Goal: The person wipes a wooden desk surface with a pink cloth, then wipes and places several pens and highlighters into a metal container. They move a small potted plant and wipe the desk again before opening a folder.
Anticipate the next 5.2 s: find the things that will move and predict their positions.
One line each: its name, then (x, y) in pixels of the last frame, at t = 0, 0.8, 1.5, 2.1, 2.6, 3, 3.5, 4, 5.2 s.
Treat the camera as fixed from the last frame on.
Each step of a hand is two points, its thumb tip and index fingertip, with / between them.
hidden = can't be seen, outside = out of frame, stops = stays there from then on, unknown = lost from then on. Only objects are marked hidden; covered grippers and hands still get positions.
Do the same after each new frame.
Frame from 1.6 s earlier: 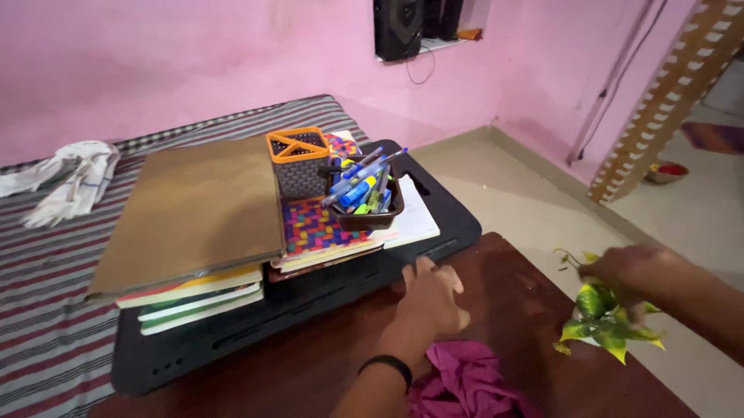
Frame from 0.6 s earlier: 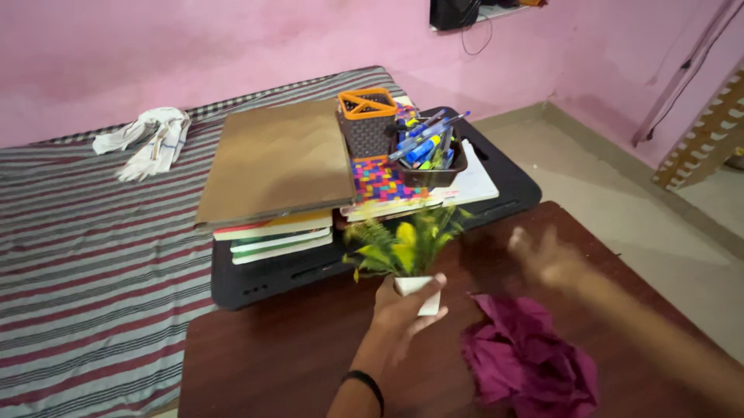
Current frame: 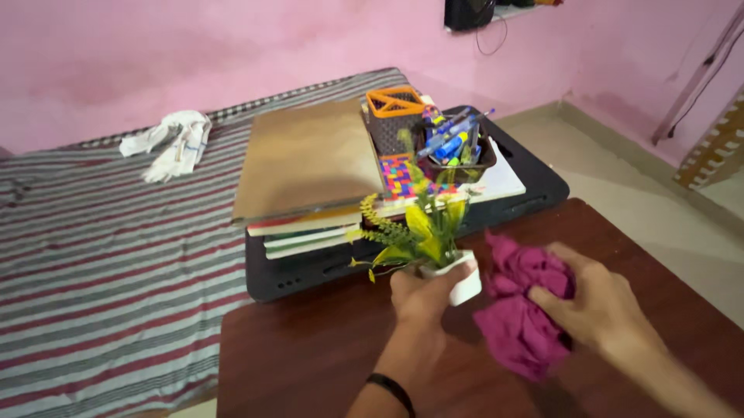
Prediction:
small artificial plant in white pot: (434, 244) outside outside outside outside outside (257, 4) (414, 145) (514, 46)
pink cloth: (523, 304) (507, 99) outside outside (480, 177) hidden hidden hidden hidden
left hand: (473, 264)/(449, 247) outside outside outside outside (318, 84)/(271, 26) (240, 43)/outside (428, 179)/(391, 179) (538, 94)/(501, 55)
right hand: (526, 289)/(543, 260) outside outside outside (452, 95)/(455, 118) (302, 38)/(244, 12) unknown

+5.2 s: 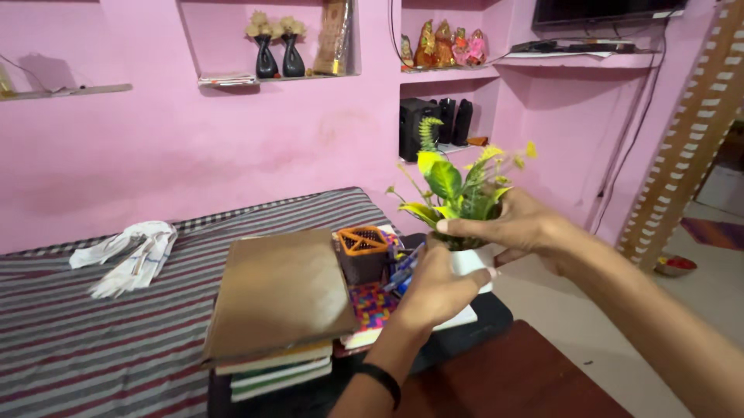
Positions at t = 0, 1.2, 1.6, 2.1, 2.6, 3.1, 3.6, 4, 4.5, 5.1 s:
small artificial plant in white pot: (463, 216) (499, 287) stops
pink cloth: hidden hidden hidden outside outside outside outside (449, 405) outside outside
left hand: (485, 268)/(455, 232) (500, 394)/(499, 381) (473, 337)/(474, 326) outside (441, 414)/(444, 403) outside outside outside outside outside
right hand: (448, 226)/(464, 219) (514, 295)/(534, 265) (515, 301)/(544, 277) (531, 385)/(568, 360) (509, 412)/(513, 394) outside outside/(408, 401) (424, 408)/(424, 380) outside outside

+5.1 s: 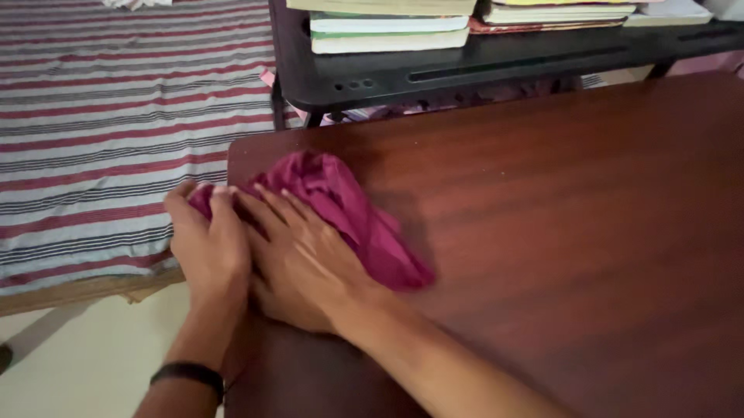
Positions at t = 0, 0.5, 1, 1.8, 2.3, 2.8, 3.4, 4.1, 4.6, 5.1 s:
pink cloth: (320, 215) outside (722, 417) outside outside outside outside outside (560, 135) (606, 124)
left hand: (219, 189)/(190, 179) (300, 303)/(242, 278) (275, 340)/(237, 296) (320, 371)/(272, 318) (310, 348)/(238, 304) (357, 365)/(295, 305) (418, 279)/(398, 226) (462, 128)/(454, 113) (501, 115)/(487, 103) (563, 110)/(548, 83)
right hand: (248, 268)/(225, 206) (670, 283)/(697, 240) outside/(639, 372) outside/(690, 385) outside outside outside (700, 140)/(710, 117) (579, 111)/(556, 96) (558, 108)/(562, 95)

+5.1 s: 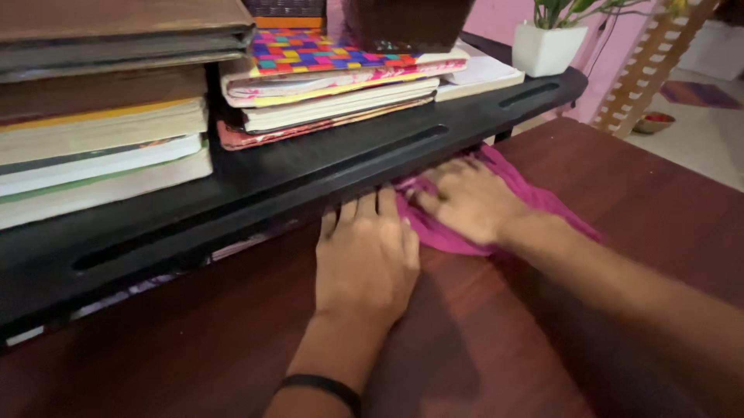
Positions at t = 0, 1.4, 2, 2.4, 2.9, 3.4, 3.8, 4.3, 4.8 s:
pink cloth: (479, 203) outside outside outside outside outside (611, 233) outside outside
left hand: (408, 219)/(384, 185) (520, 345)/(499, 286) (517, 394)/(501, 322) outside/(497, 341) outside/(498, 347) outside/(494, 349) outside/(411, 357) outside outside
right hand: (420, 197)/(424, 175) outside outside outside outside outside/(682, 324) (641, 253)/(630, 239) outside outside

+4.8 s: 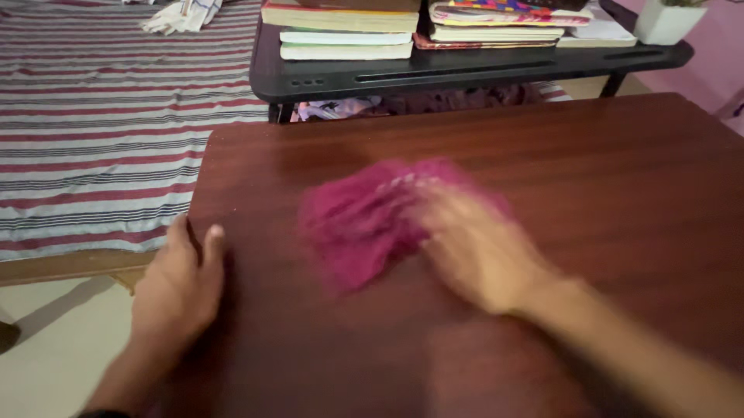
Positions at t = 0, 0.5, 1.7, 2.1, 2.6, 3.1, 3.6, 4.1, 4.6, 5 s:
pink cloth: (389, 215) (465, 212) outside (612, 103) hidden hidden hidden (308, 143) (315, 186) (686, 126)
left hand: (215, 227)/(178, 217) (218, 222)/(196, 238) (428, 306)/(420, 187) (688, 97)/outside (313, 34)/(311, 24) outside outside (308, 68)/(296, 83) (356, 217)/(353, 191) (673, 95)/(671, 59)
right hand: (441, 247)/(425, 217) (445, 274)/(435, 220) outside outside/(582, 19) outside outside outside (375, 45)/(394, 64) (371, 207)/(374, 167) (722, 103)/(665, 100)

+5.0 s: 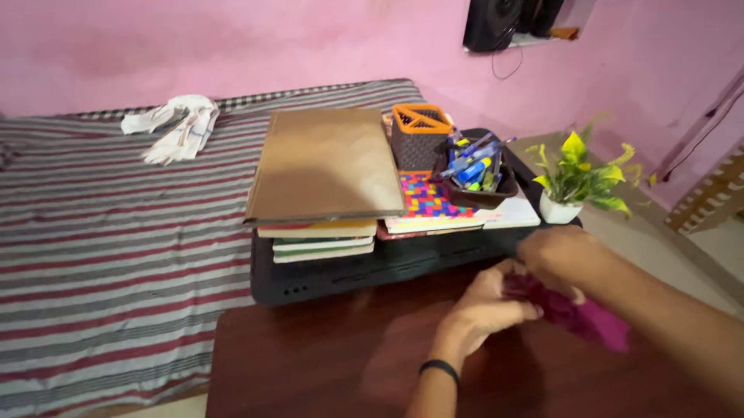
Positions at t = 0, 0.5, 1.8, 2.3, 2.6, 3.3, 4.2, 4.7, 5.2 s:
brown folder with flap: (327, 164) (335, 159) (319, 159) (303, 173) (334, 204) (451, 381) outside outside outside
left hand: (541, 312)/(541, 279) (328, 218)/(323, 190) (266, 198)/(259, 208) (238, 61)/(267, 127) (246, 95)/(266, 116) (411, 307)/(419, 291) (471, 408)/(457, 349) outside/(483, 363) outside/(493, 332)
right hand: (579, 307)/(552, 283) (390, 211)/(413, 205) (347, 155)/(356, 152) (311, 141)/(312, 84) (308, 174)/(284, 119) (475, 328)/(477, 267) outside/(543, 368) (525, 415)/(550, 372) (597, 406)/(569, 384)

